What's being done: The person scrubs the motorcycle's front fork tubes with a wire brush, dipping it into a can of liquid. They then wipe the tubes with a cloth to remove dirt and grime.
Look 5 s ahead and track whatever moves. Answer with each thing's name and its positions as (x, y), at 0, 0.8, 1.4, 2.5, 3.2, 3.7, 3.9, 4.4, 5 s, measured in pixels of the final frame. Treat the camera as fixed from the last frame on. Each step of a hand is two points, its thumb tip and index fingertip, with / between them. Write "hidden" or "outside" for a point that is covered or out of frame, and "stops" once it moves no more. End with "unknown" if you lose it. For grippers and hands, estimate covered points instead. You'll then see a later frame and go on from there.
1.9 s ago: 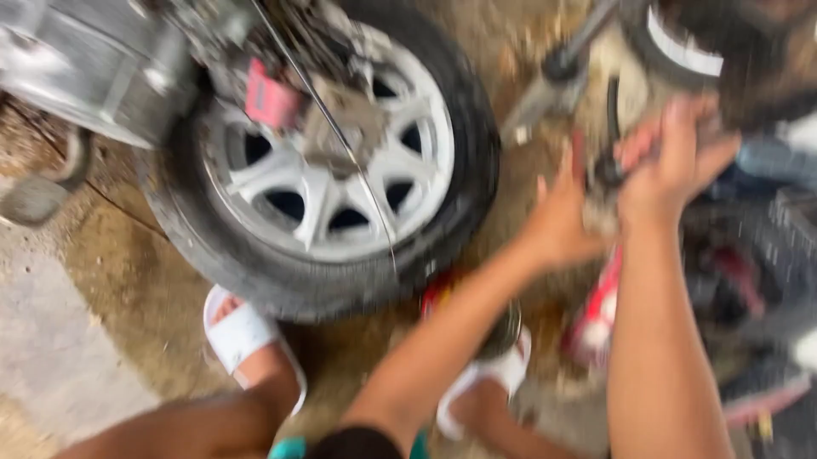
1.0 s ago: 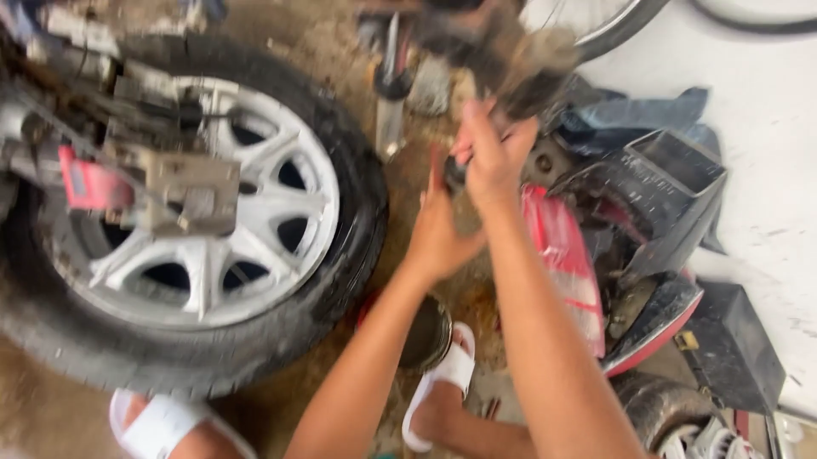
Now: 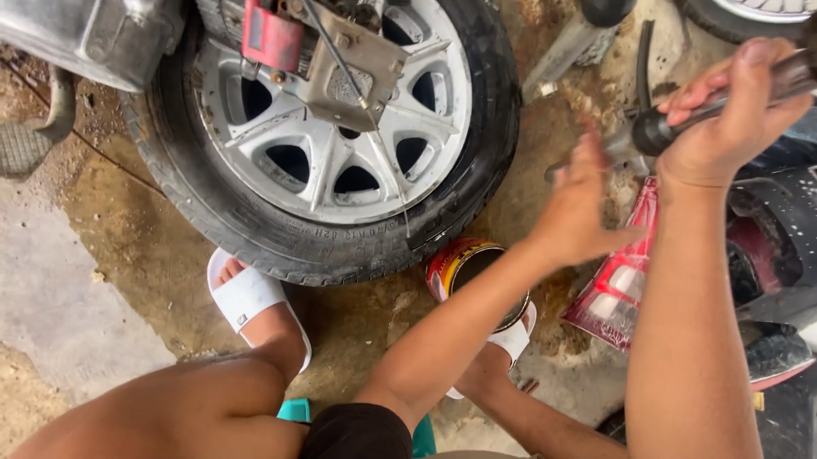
reddish-brown sandpaper sheet: (588, 147) (603, 134) (624, 123) (607, 105) (576, 126) (569, 138) (585, 114) (599, 122) (607, 102)
motorcycle front fork: (657, 130) (669, 123) (665, 125) (662, 124) (675, 124) (678, 123) (676, 124) (666, 123) (665, 125)
left hand: (649, 233)/(597, 131) (604, 213)/(615, 147) (629, 213)/(609, 202) (599, 128)/(606, 87) (570, 140)/(579, 87) (602, 124)/(594, 134) (584, 162)/(581, 116) (602, 173)/(600, 128) (603, 137)/(619, 127)
right hand: (747, 52)/(737, 60) (752, 60)/(735, 83) (745, 77)/(727, 82) (739, 65)/(719, 77) (710, 90)/(698, 104) (720, 91)/(702, 103) (725, 88)/(707, 101) (747, 87)/(705, 90) (738, 73)/(708, 90)

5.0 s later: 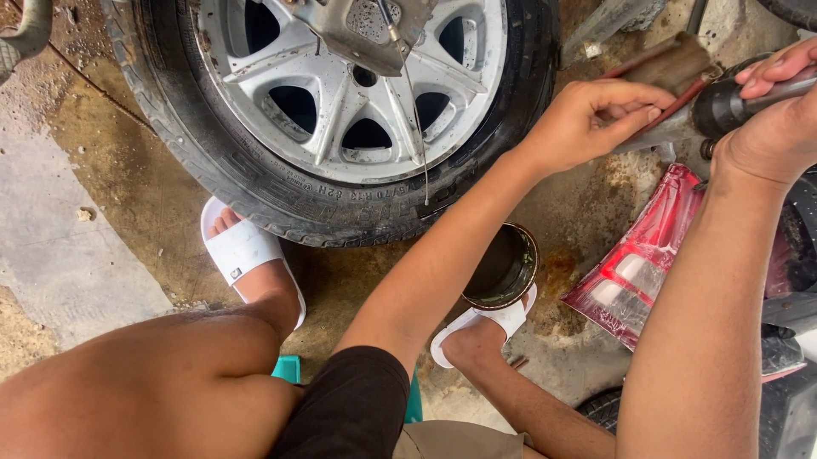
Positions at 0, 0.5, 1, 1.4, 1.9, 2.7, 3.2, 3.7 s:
reddish-brown sandpaper sheet: (666, 74) (669, 77) (677, 95) (659, 85) (672, 119) (656, 124) (657, 119) (634, 95)
left hand: (653, 115)/(675, 105) (662, 121)/(674, 100) (682, 135)/(683, 95) (683, 134)/(688, 113) (673, 175)/(680, 114) (658, 159)/(675, 87) (656, 160)/(683, 90) (633, 127)/(653, 70)
right hand: outside/(782, 72) (815, 76)/(769, 77) (799, 69)/(769, 78) (814, 80)/(766, 79) (808, 74)/(768, 77) (785, 71)/(762, 84) outside/(782, 65) (784, 70)/(750, 77)

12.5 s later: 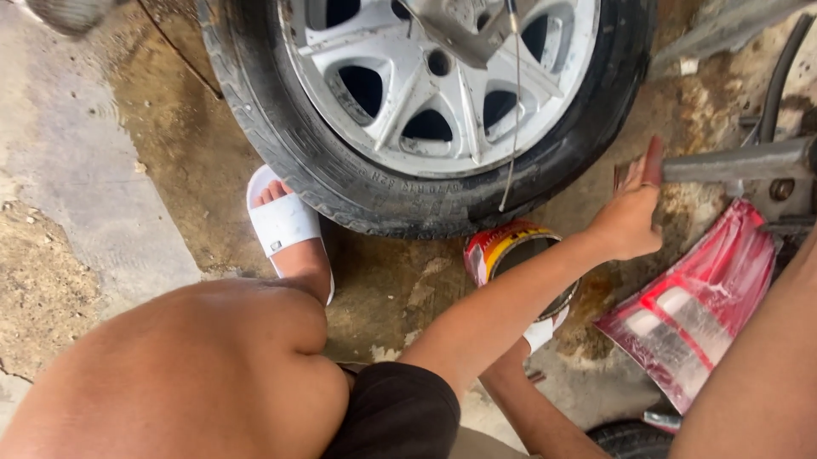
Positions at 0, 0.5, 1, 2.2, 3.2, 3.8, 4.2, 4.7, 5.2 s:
reddish-brown sandpaper sheet: (646, 166) (781, 170) (686, 180) hidden (740, 192) (725, 184) (747, 188) (813, 171) (814, 192)
left hand: (655, 227)/(657, 137) (783, 222)/(794, 163) (686, 223)/(714, 153) (709, 263)/(729, 216) (735, 266)/(782, 145) (690, 246)/(760, 154) (725, 280)/(759, 149) (783, 269)/outside (816, 288)/outside

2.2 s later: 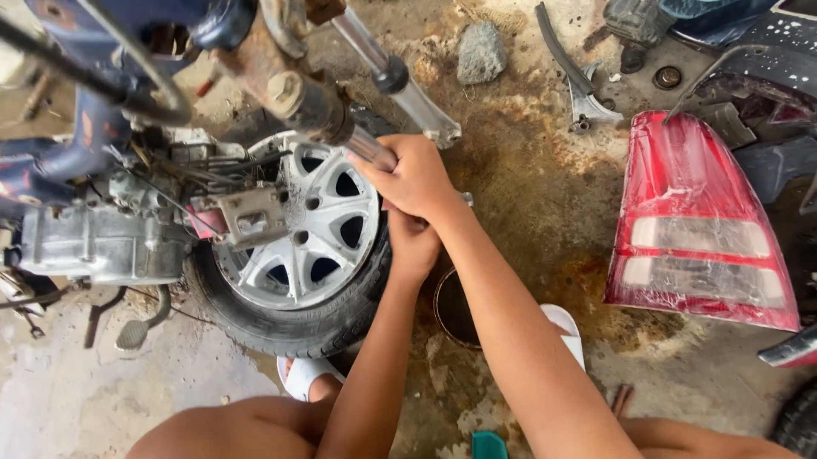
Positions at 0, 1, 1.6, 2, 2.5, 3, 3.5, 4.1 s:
reddish-brown sandpaper sheet: hidden (399, 197) (420, 189) (427, 183) (415, 162) (427, 167) (432, 178) (423, 189)
motorcycle front fork: (377, 150) (409, 165) (428, 159) (443, 145) (454, 128) (433, 136) (430, 139) (440, 146)
left hand: (495, 221)/(473, 189) (438, 228)/(389, 166) (446, 229)/(413, 166) (472, 232)/(413, 164) (478, 204)/(388, 145) (486, 202)/(423, 144) (486, 212)/(462, 190) (476, 225)/(411, 170)
right hand: (356, 160)/(380, 178) (405, 124)/(396, 160) (422, 114)/(416, 155) (438, 105)/(428, 129) (480, 91)/(466, 89) (403, 94)/(407, 79) (383, 79)/(407, 117) (392, 85)/(421, 124)

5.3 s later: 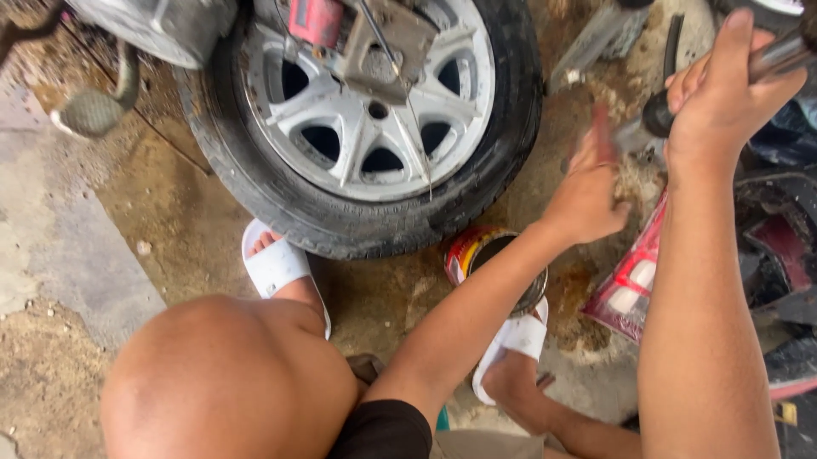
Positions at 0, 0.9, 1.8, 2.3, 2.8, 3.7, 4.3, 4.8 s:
reddish-brown sandpaper sheet: (600, 135) (624, 119) (629, 103) (629, 118) (630, 112) (644, 77) (631, 107) (634, 141)
left hand: (624, 205)/(626, 118) (688, 164)/(620, 85) (658, 174)/(638, 86) (663, 180)/(635, 104) (651, 165)/(641, 120) (616, 122)/(652, 70) (608, 141)/(638, 105) (630, 188)/(651, 149)
right hand: (736, 19)/(722, 64) (731, 15)/(745, 59) (746, 8)/(750, 38) (736, 15)/(737, 38) (729, 5)/(744, 51) (730, 18)/(710, 91) (733, 15)/(708, 89) (726, 23)/(713, 82)

